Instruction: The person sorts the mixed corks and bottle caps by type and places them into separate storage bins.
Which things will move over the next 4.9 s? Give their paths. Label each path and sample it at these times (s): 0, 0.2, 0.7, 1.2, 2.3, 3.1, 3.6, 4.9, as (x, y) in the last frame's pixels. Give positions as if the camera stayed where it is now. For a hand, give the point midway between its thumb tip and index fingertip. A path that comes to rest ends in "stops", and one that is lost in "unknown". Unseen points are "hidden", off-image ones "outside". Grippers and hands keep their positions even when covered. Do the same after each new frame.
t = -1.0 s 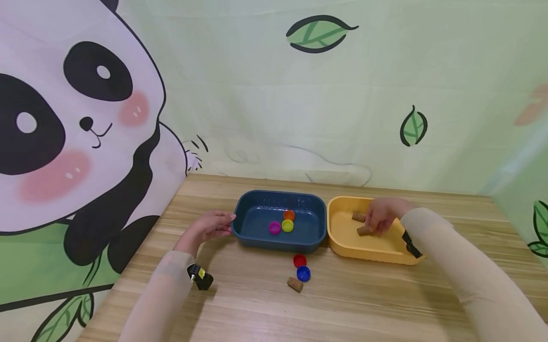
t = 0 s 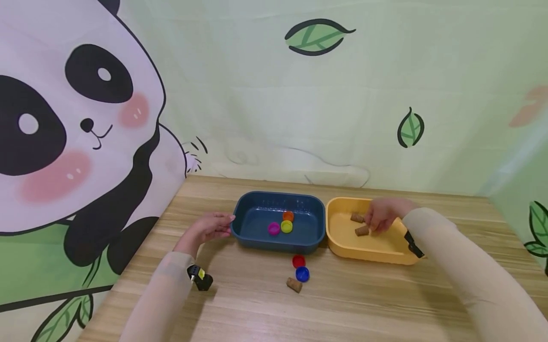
right hand: (360, 225) (363, 221) (373, 203) (371, 212) (332, 245) (306, 267) (296, 273) (289, 278)

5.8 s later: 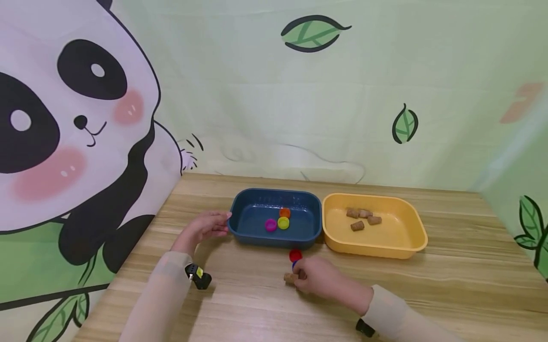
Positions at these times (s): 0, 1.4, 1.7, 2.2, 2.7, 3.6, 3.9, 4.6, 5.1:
brown cork: (291, 278) (368, 272) (383, 259) (390, 233) (391, 218) (388, 196) (386, 192) (378, 200) (376, 213)
right hand: (291, 273) (360, 265) (375, 253) (381, 229) (383, 215) (379, 194) (379, 191) (371, 199) (369, 210)

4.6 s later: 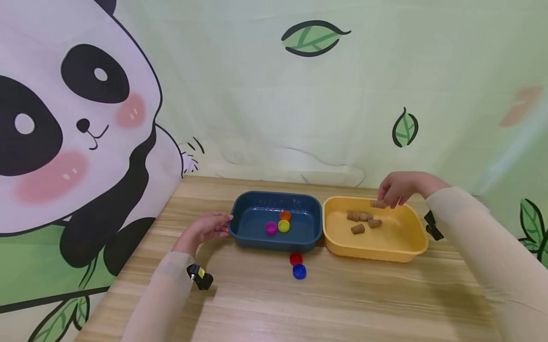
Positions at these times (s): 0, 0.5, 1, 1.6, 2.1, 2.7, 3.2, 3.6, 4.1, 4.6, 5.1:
brown cork: (378, 203) (377, 216) (376, 224) (375, 231) stops
right hand: (371, 202) (369, 213) (367, 220) (367, 225) (369, 228) (369, 230) (369, 229) (371, 221) (377, 203) (370, 200) (351, 221)

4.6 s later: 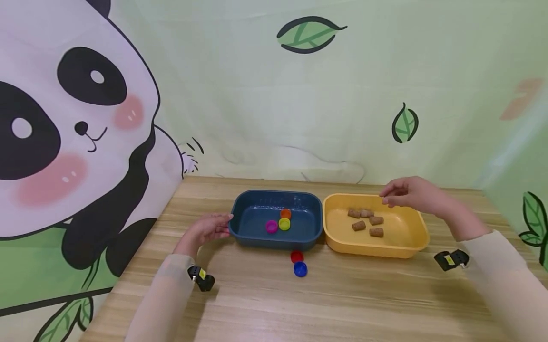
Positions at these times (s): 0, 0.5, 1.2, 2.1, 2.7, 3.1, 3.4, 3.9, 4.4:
blue bottle cap: (301, 270) (301, 270) (301, 270) (301, 270) (301, 270) (301, 269) (301, 270) (303, 270) (312, 267)
right hand: (370, 198) (351, 219) (319, 250) (302, 260) (299, 262) (299, 267) (298, 267) (299, 266) (305, 262)

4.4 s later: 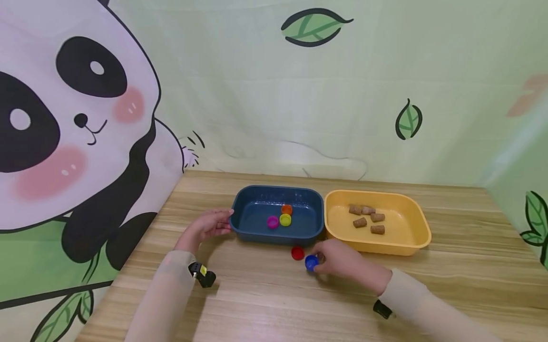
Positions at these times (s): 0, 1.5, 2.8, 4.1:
blue bottle cap: (313, 263) (324, 221) (296, 185) (278, 195)
right hand: (306, 258) (318, 219) (294, 184) (276, 194)

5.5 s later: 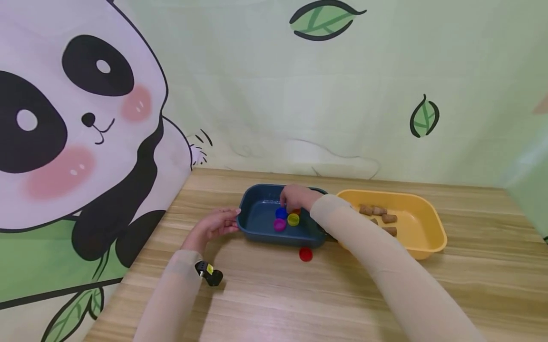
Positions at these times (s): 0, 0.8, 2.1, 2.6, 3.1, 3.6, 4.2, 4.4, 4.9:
red bottle cap: (306, 255) (306, 255) (306, 255) (306, 255) (306, 255) (302, 256) (297, 259) stops
right hand: (281, 205) (281, 193) (301, 225) (306, 246) (305, 249) (300, 252) (295, 254) stops

